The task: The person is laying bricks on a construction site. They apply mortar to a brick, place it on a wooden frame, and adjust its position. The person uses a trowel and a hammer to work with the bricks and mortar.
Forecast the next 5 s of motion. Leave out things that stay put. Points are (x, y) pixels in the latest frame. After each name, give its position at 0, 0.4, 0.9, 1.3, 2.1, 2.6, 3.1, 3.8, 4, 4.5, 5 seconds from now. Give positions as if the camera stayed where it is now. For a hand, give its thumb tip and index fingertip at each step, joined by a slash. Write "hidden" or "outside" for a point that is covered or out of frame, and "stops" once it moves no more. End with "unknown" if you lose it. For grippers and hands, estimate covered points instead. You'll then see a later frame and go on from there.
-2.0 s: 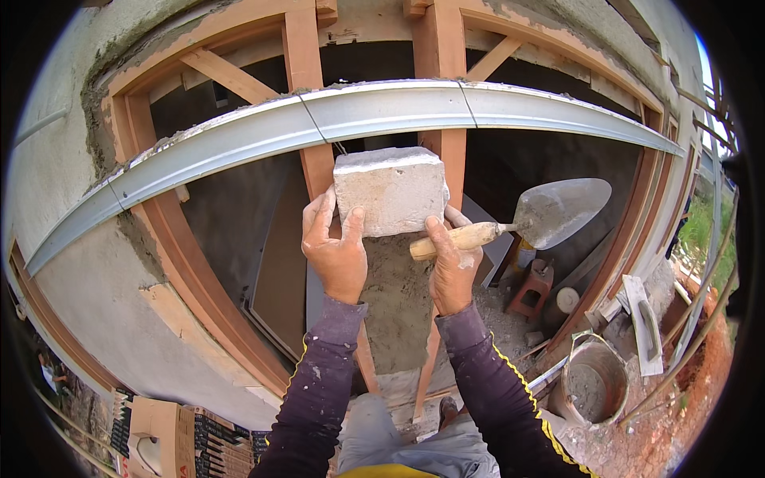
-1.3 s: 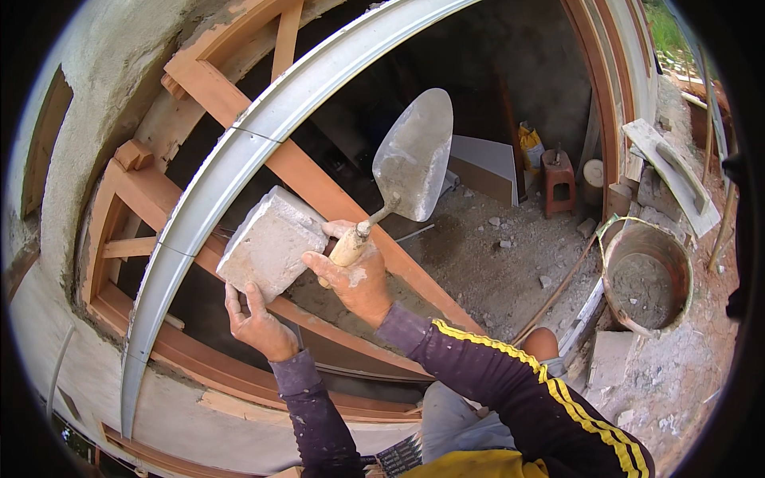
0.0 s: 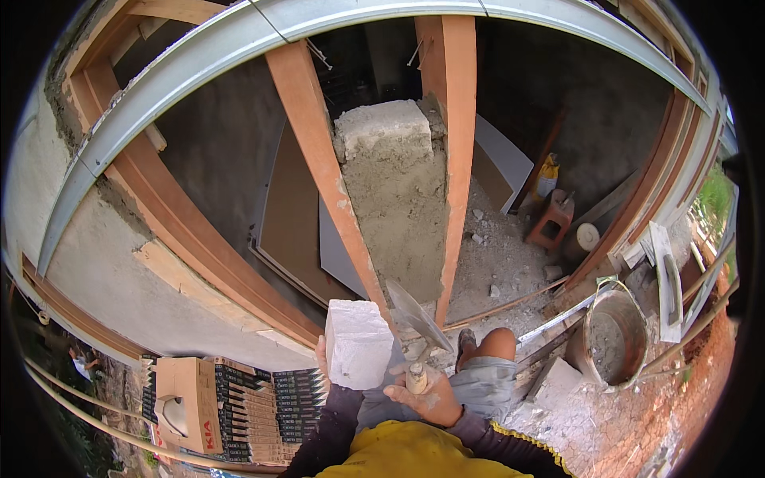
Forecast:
white concrete block: (357, 344) (329, 326) (387, 238) (367, 212) (352, 356) (367, 360) (372, 366) (353, 368) (346, 364) (350, 362) (360, 369)
trowel with wooden handle: (420, 341) (463, 327) (555, 248) (547, 170) (521, 413) (511, 406) (513, 407) (513, 407) (549, 397) (606, 366) (607, 377)
left hand: (322, 335)/(346, 313) (288, 327)/(313, 296) (313, 237)/(340, 197) (301, 225)/(314, 181) (325, 349)/(352, 333) (346, 343)/(369, 336) (342, 349)/(366, 340) (332, 359)/(349, 348) (359, 374)/(347, 351) (343, 368)/(346, 348) (330, 363)/(355, 348)
right hand: (388, 392)/(396, 379) (422, 378)/(431, 370) (457, 290)/(462, 271) (459, 230)/(457, 219) (493, 438)/(501, 441) (492, 431)/(506, 424) (495, 433)/(511, 428) (501, 429)/(512, 424) (527, 420)/(542, 416) (609, 377)/(611, 378) (442, 159)/(454, 131)

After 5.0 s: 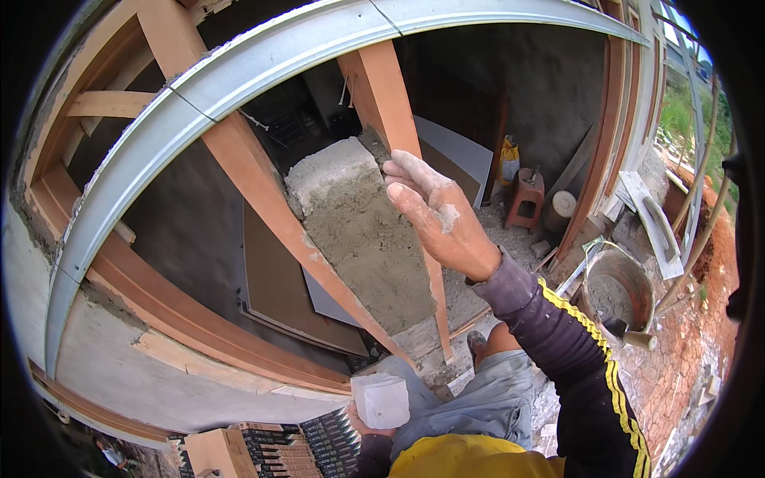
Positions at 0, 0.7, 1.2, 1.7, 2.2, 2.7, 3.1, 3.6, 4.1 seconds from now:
right hand: (392, 193)/(399, 157) (372, 137)/(365, 121) (377, 100)/(364, 94) (382, 106)/(373, 96) (363, 104)/(365, 95) (360, 103)/(366, 94) (380, 98)/(357, 83) (375, 84)/(352, 71) (385, 91)/(378, 82)

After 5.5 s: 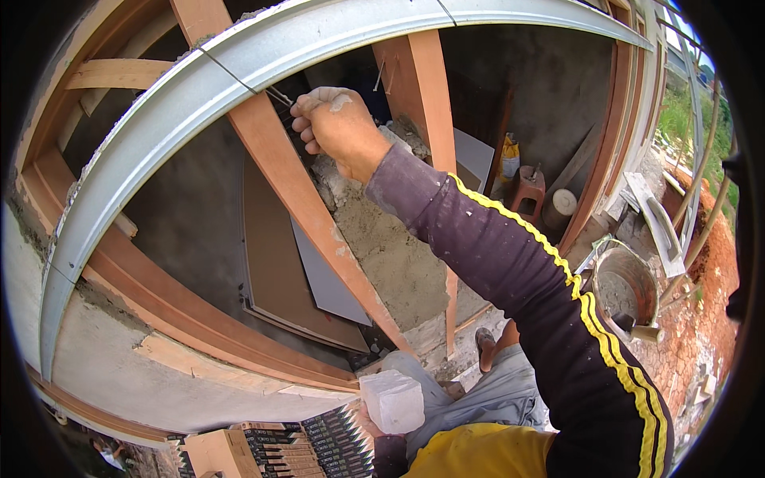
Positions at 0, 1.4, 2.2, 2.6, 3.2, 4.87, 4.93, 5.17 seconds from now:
white concrete block: (392, 402) (381, 430) (383, 430) (383, 430) (394, 412) (394, 400) (394, 400) (402, 395)
left hand: (361, 403)/(376, 383) (350, 432)/(366, 417) unknown
right hand: (301, 101)/(293, 115) (270, 116)/(264, 135) (271, 93)/(267, 113) (291, 69)/(279, 86) (299, 87)/(289, 101) (370, 147)/(382, 111) (385, 166)/(392, 120) (455, 323)/(447, 246)

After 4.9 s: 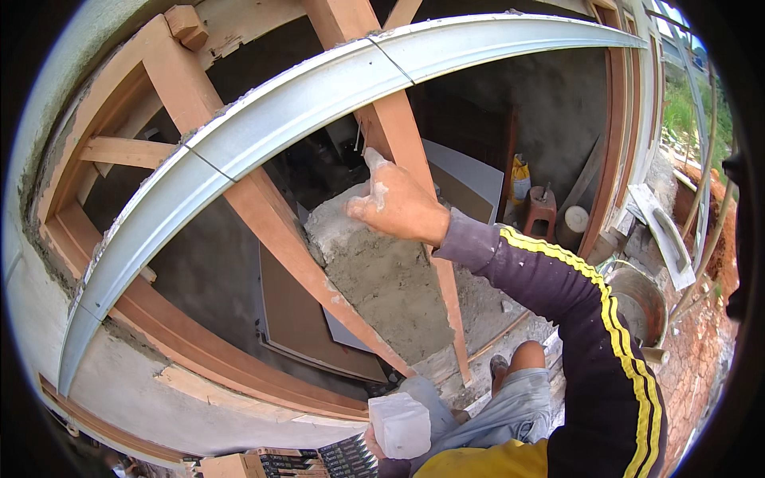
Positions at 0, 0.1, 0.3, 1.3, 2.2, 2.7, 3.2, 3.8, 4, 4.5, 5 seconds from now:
white concrete block: (399, 425) (399, 426) (402, 421) (359, 214) (351, 206) (346, 192) (361, 183) (391, 201) (391, 294) (439, 370) (542, 389)
left hand: (367, 428)/(389, 402) (366, 427)/(388, 401) (361, 423)/(382, 391) (338, 246)/(293, 224) (331, 259)/(284, 234) (330, 259)/(283, 232) (313, 257)/(269, 231) (317, 304)/(249, 277) (331, 377)/(269, 329) (389, 397)/(398, 368) (515, 384)/(518, 371)
right hand: (356, 198)/(367, 161) (369, 216)/(376, 170) (435, 360)/(429, 288) (426, 191)/(403, 167) (414, 230)/(409, 159) (395, 224)/(399, 155) (382, 218)/(386, 159) (410, 260)/(411, 196) (431, 341)/(430, 291) (459, 392)/(450, 352) (557, 400)/(565, 371)

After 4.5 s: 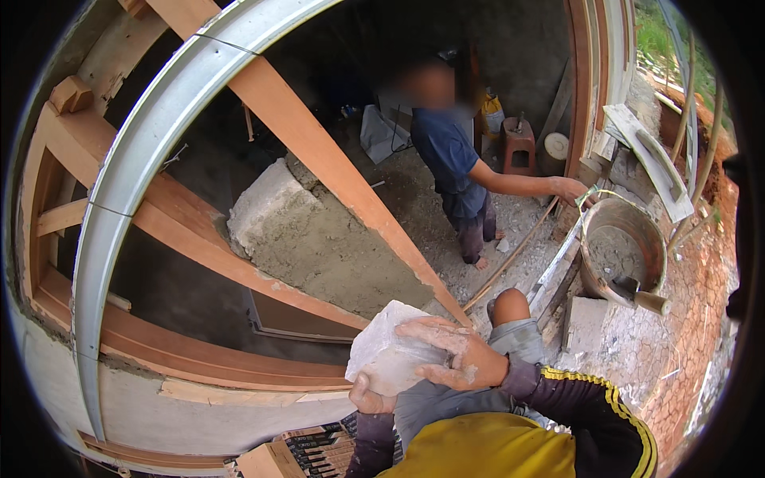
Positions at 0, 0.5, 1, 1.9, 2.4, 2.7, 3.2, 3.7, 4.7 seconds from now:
white concrete block: (396, 349) (526, 351) (597, 333) stops
left hand: (361, 377)/(372, 342) (497, 346)/(502, 329) (574, 331)/(571, 310) (369, 293)/(366, 273) (219, 181)/(234, 165) (229, 112)/(252, 115) (239, 127)/(262, 134) (255, 130)/(268, 137) (354, 371)/(329, 357)
right hand: (420, 371)/(404, 329) (543, 364)/(554, 325) (614, 336)/(609, 335) (626, 284)/(633, 275) (407, 245)/(400, 225) (286, 146)/(280, 110) (268, 162)/(272, 143) (246, 205)/(257, 168) (550, 181)/(552, 212)

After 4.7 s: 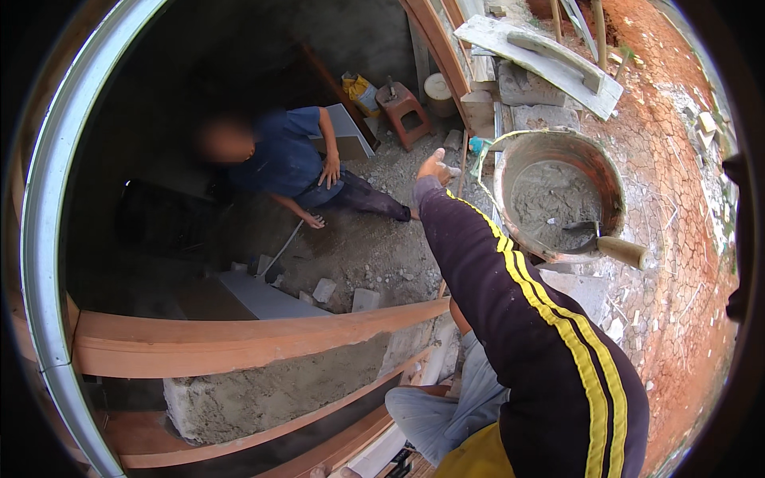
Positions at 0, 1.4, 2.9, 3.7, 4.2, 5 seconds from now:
hatchet with blue-wrapped handle: (479, 146) (481, 138) (501, 137) (345, 253) (232, 436) (186, 403)
left hand: (343, 468)/(318, 467) (360, 454)/(339, 450) (395, 440)/(378, 435) (404, 447)/(392, 441) (326, 378)/(294, 361) (269, 345)/(275, 342)
right hand: (439, 148)/(460, 174) (468, 127)/(461, 136) (465, 122)/(464, 129) (375, 322)/(378, 299) (350, 402)/(323, 371) (314, 379)/(293, 358)

